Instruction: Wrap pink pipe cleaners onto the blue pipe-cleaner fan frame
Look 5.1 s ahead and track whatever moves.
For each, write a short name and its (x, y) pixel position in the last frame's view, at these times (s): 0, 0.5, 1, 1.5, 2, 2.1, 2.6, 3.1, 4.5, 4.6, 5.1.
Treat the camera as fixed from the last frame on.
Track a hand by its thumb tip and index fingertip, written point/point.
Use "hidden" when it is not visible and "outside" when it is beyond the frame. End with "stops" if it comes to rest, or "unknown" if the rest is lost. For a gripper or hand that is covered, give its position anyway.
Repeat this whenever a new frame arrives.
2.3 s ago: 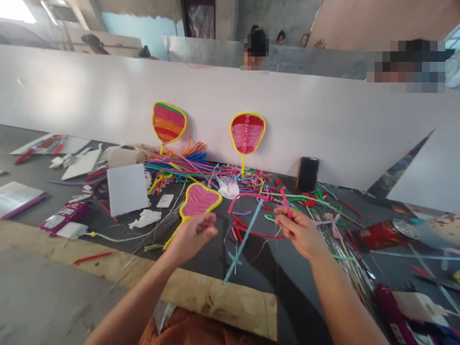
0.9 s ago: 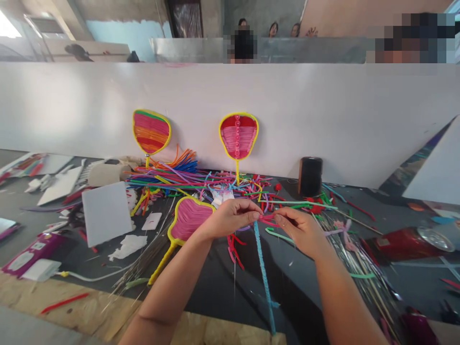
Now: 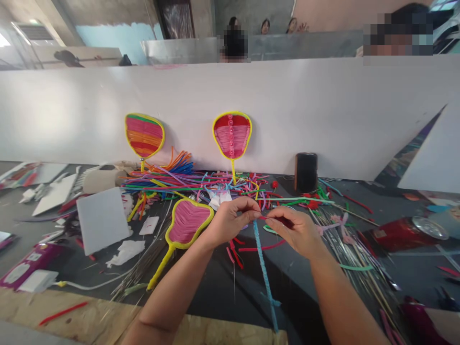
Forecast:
blue pipe-cleaner fan frame: (262, 264) (264, 262) (264, 263) (261, 265) (262, 265) (262, 265) (262, 267) (262, 265) (271, 259) (272, 259) (268, 260)
pink pipe cleaner: (273, 243) (277, 252) (275, 248) (273, 245) (270, 222) (270, 222) (268, 226) (269, 219) (271, 230) (273, 240) (283, 256)
left hand: (261, 213)/(259, 215) (261, 216)/(263, 211) (257, 215)/(264, 213) (254, 213)/(266, 212) (259, 214)/(264, 213) (261, 216)/(263, 215) (263, 215)/(261, 217) (260, 214)/(262, 217) (255, 214)/(272, 213) (255, 214)/(271, 210) (257, 212)/(271, 208)
right hand: (267, 219)/(266, 222) (268, 218)/(264, 220) (264, 219)/(261, 219) (265, 217)/(261, 212) (266, 217)/(261, 216) (265, 217)/(262, 218) (268, 218)/(264, 217) (267, 218)/(263, 218) (268, 214)/(265, 216) (268, 213)/(265, 216) (268, 215)/(265, 208)

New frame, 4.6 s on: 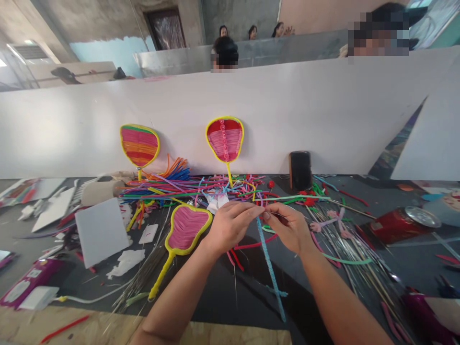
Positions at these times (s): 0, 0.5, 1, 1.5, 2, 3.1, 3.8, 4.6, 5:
blue pipe-cleaner fan frame: (268, 259) (264, 260) (266, 260) (265, 260) (267, 264) (272, 258) (273, 265) (264, 272) (260, 274)
pink pipe cleaner: (269, 240) (279, 255) (269, 249) (270, 248) (269, 235) (258, 256) (255, 257) (274, 256) (274, 251)

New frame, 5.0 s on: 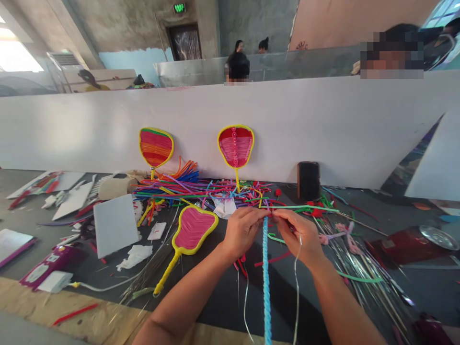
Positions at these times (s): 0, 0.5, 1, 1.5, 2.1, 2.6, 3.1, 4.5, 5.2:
blue pipe-cleaner fan frame: (266, 278) (271, 278) (264, 282) (260, 283) (260, 284) (263, 286) (251, 238) (255, 262) (257, 264)
pink pipe cleaner: (280, 256) (282, 257) (279, 260) (269, 238) (272, 251) (271, 232) (240, 180) (277, 221) (275, 221)
left hand: (262, 217)/(272, 213) (263, 222)/(276, 216) (267, 222)/(267, 221) (264, 223)/(262, 228) (268, 227)/(263, 230) (270, 230)/(266, 237) (233, 200)/(233, 206) (242, 212)/(243, 219) (246, 214)/(247, 221)
right hand: (276, 219)/(271, 217) (277, 219)/(274, 219) (271, 226)/(267, 224) (269, 229)/(265, 227) (272, 225)/(264, 222) (271, 222)/(266, 219) (298, 208)/(294, 202) (282, 246)/(284, 254) (278, 247)/(281, 255)

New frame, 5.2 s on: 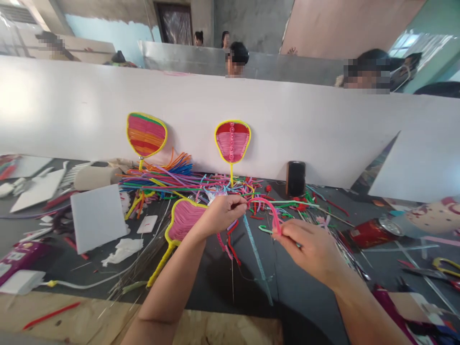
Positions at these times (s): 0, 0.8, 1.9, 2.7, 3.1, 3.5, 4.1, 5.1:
blue pipe-cleaner fan frame: (255, 252) (261, 264) (259, 266) (258, 264) (258, 268) (255, 271) (258, 270) (268, 258)
pink pipe cleaner: (274, 212) (297, 220) (286, 242) (283, 251) (263, 229) (262, 228) (267, 226) (263, 221)
left hand: (246, 206)/(245, 213) (253, 208)/(251, 216) (253, 211)/(254, 216) (256, 215)/(257, 221) (259, 219)/(262, 225) (260, 221)/(262, 229) (260, 218)/(262, 221) (260, 219)/(265, 215)
right hand: (277, 235)/(279, 242) (280, 249)/(267, 252) (292, 228)/(276, 232) (283, 240)/(280, 249) (262, 237)/(263, 243) (262, 227)/(257, 229) (269, 231)/(263, 232) (265, 223)/(266, 233)

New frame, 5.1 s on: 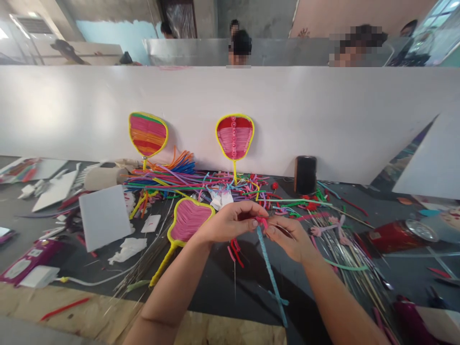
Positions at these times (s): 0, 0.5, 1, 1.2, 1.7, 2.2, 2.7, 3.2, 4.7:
blue pipe-cleaner fan frame: (269, 265) (269, 263) (270, 261) (271, 261) (266, 266) (265, 269) (277, 271) (285, 282) (209, 205)
pink pipe cleaner: (265, 224) (267, 222) (282, 209) (266, 220) (314, 223) (336, 239) (315, 217) (327, 238) (265, 218)
left hand: (261, 223)/(267, 218) (259, 218)/(261, 219) (259, 219)/(262, 215) (257, 219)/(264, 218) (255, 220)/(261, 221) (257, 220)/(261, 220) (260, 216)/(260, 211) (262, 217)/(276, 206) (261, 222)/(262, 218)
right hand: (266, 226)/(268, 237) (261, 225)/(263, 235) (266, 221)/(264, 233) (263, 222)/(266, 234) (261, 223)/(263, 226) (267, 220)/(260, 212) (266, 216)/(263, 218) (272, 207)/(267, 207) (267, 218)/(264, 219)

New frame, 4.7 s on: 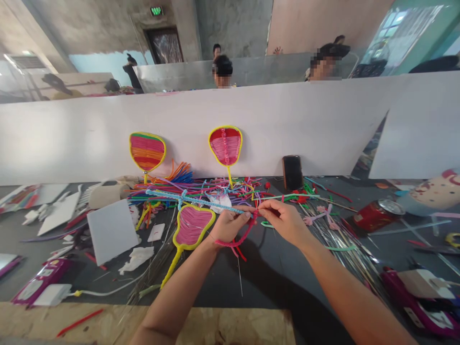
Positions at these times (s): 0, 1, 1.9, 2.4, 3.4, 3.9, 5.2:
blue pipe-cleaner fan frame: (210, 204) (205, 211) (204, 212) (207, 213) (210, 204) (214, 206) (235, 213)
pink pipe cleaner: (259, 210) (262, 219) (268, 228) (267, 230) (264, 235) (264, 244) (238, 201)
left hand: (254, 212)/(257, 211) (257, 218)/(259, 216) (252, 216)/(257, 214) (252, 220)/(257, 215) (255, 216)/(256, 214) (252, 225)/(255, 220) (231, 201)/(235, 194)
right hand: (260, 209)/(258, 212) (258, 212)/(259, 218) (257, 213)/(253, 216) (254, 216)/(255, 220) (258, 213)/(253, 213) (261, 216)/(261, 224) (243, 209)/(234, 196)

